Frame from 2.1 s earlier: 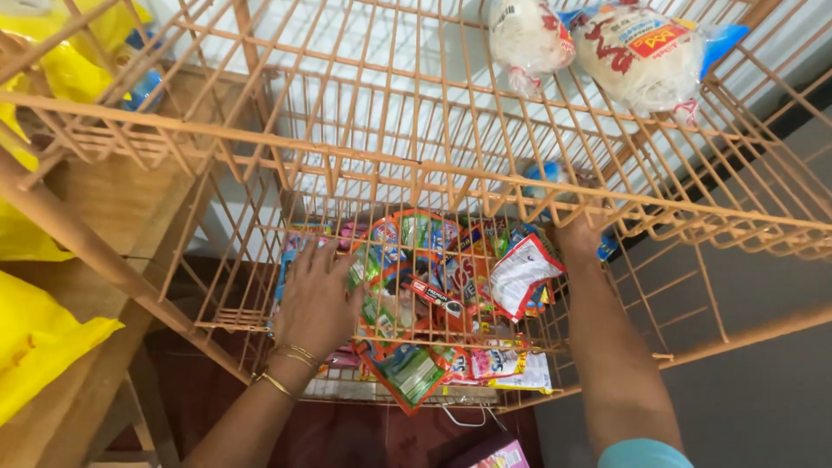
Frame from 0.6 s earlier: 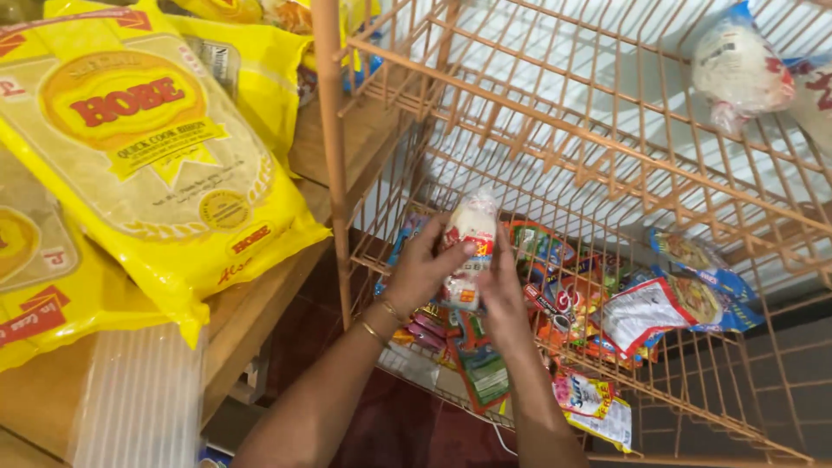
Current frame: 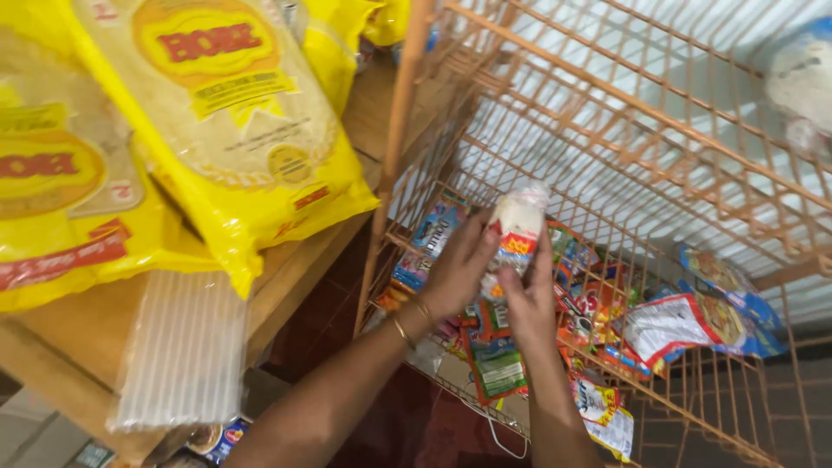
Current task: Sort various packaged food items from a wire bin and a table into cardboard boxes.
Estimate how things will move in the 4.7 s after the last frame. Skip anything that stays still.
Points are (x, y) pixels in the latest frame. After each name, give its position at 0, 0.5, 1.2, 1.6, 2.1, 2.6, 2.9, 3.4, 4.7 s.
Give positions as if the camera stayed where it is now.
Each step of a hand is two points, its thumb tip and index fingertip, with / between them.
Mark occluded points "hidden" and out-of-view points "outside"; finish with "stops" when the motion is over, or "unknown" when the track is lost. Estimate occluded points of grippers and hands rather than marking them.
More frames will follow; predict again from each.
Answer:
small white vermicelli pack with blue end: (514, 238) (364, 366) outside outside outside outside outside hidden hidden
left hand: (497, 238)/(493, 215) (335, 367)/(347, 350) outside outside outside outside outside outside (576, 309)/(582, 289)
right hand: (505, 266)/(539, 220) (396, 361)/(389, 339) outside outside outside outside outside (347, 435)/(341, 418) outside

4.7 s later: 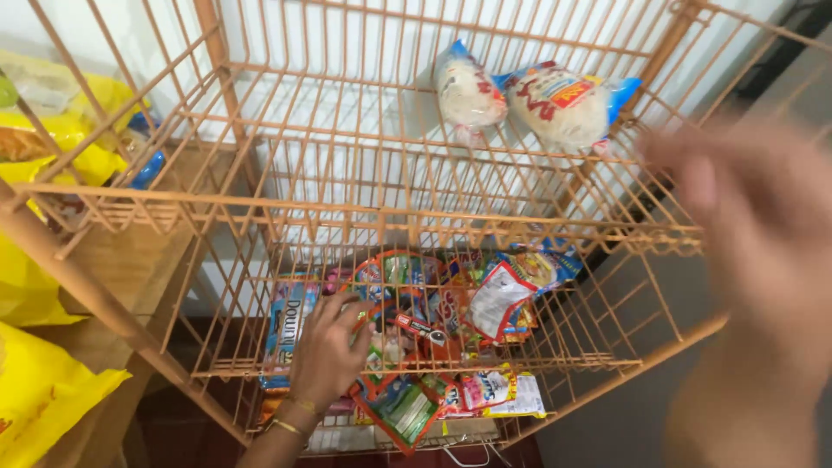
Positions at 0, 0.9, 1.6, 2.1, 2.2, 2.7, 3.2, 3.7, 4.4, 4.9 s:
white vermicelli pack with blue end: (575, 99) outside (350, 467) outside outside outside outside outside outside outside
left hand: (370, 326)/(369, 306) (501, 132)/(500, 97) outside/(327, 410) outside outside outside outside outside outside outside
right hand: (660, 186)/(663, 153) outside (415, 447)/(399, 362) outside outside outside outside outside outside outside

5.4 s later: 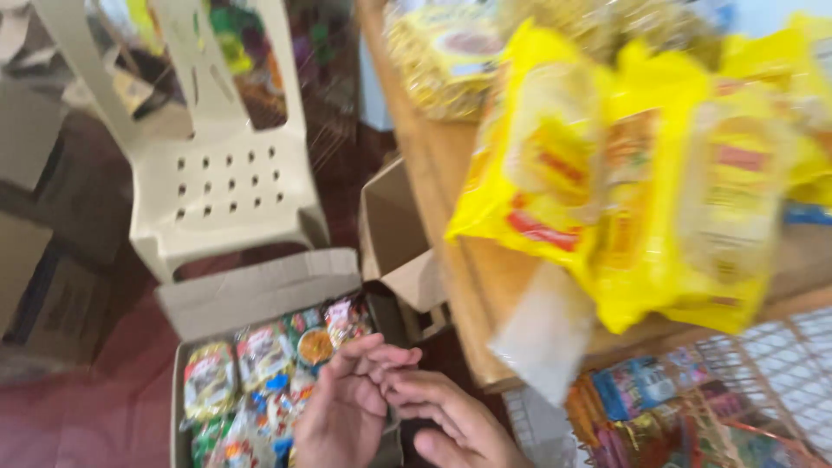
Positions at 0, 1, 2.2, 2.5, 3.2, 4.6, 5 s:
large white vermicelli pack with blue end: hidden hidden outside hidden outside (344, 438) (263, 440)
left hand: (327, 368)/(380, 340) outside unknown
right hand: (423, 434)/(404, 387) outside outside unknown

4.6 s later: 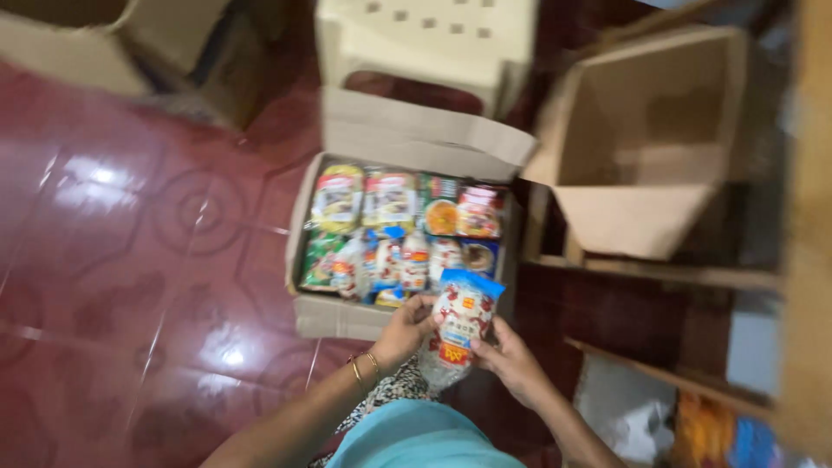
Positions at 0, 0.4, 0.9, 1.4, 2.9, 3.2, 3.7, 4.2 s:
large white vermicelli pack with blue end: (460, 325) (368, 274) (356, 250) (358, 253) hidden hidden hidden hidden
left hand: (441, 318)/(447, 306) (350, 280)/(350, 270) (345, 257)/(336, 237) (362, 265)/(363, 242) outside outside unknown
right hand: (474, 340)/(471, 318) (421, 326)/(419, 300) (366, 311)/(358, 274) (383, 310)/(365, 279) outside outside unknown

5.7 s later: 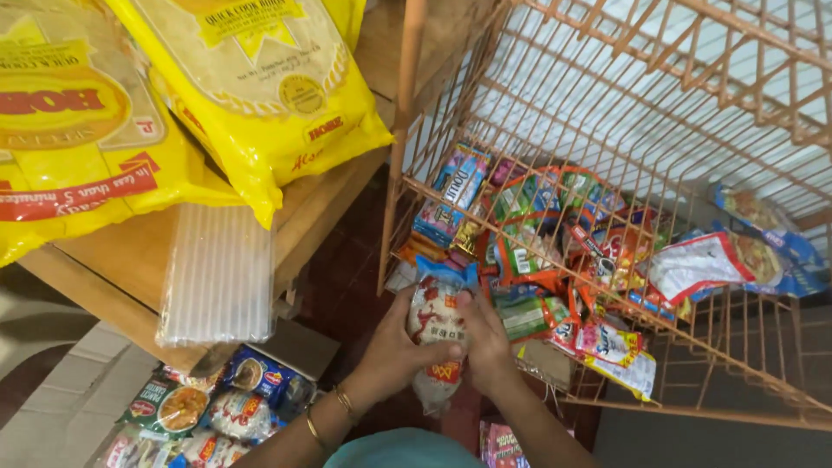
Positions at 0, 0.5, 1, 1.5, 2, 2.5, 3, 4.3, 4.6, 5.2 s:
white vermicelli pack with blue end: (439, 331) (421, 321) (415, 323) (392, 330) (343, 365) (278, 398) outside outside stops
left hand: (459, 351)/(439, 290) (437, 341)/(412, 289) (412, 323)/(411, 308) (370, 330)/(379, 320) (316, 365)/(319, 343) (263, 422)/(250, 409) outside outside/(123, 455) outside/(2, 459) outside/(82, 456)
right hand: (476, 301)/(472, 295) (439, 312)/(433, 298) (434, 305)/(425, 292) (408, 319)/(405, 309) (345, 352)/(348, 319) (284, 409)/(281, 383) outside/(213, 448) (162, 400)/(151, 428) (115, 367)/(60, 412) (209, 373)/(141, 415)

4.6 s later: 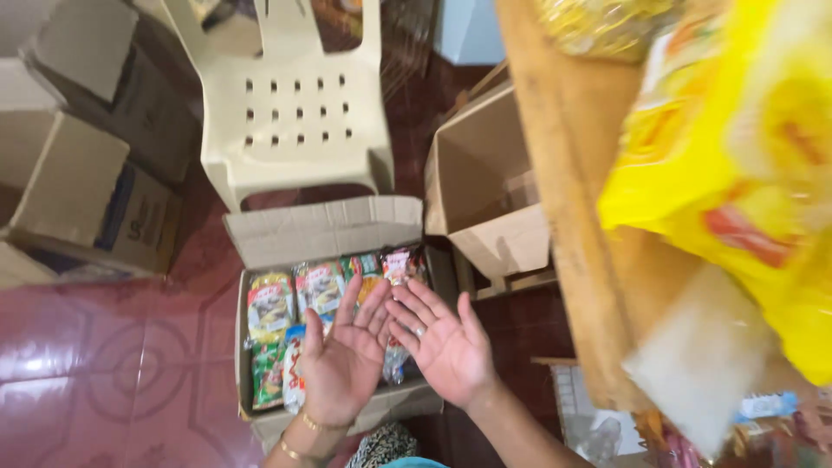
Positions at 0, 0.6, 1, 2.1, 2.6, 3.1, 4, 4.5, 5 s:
left hand: (304, 306)/(361, 274) (366, 374)/(435, 351) (547, 412)/(602, 425) outside outside outside outside outside outside
right hand: (467, 293)/(409, 281) (560, 398)/(490, 370) outside/(656, 458) outside outside outside outside outside outside

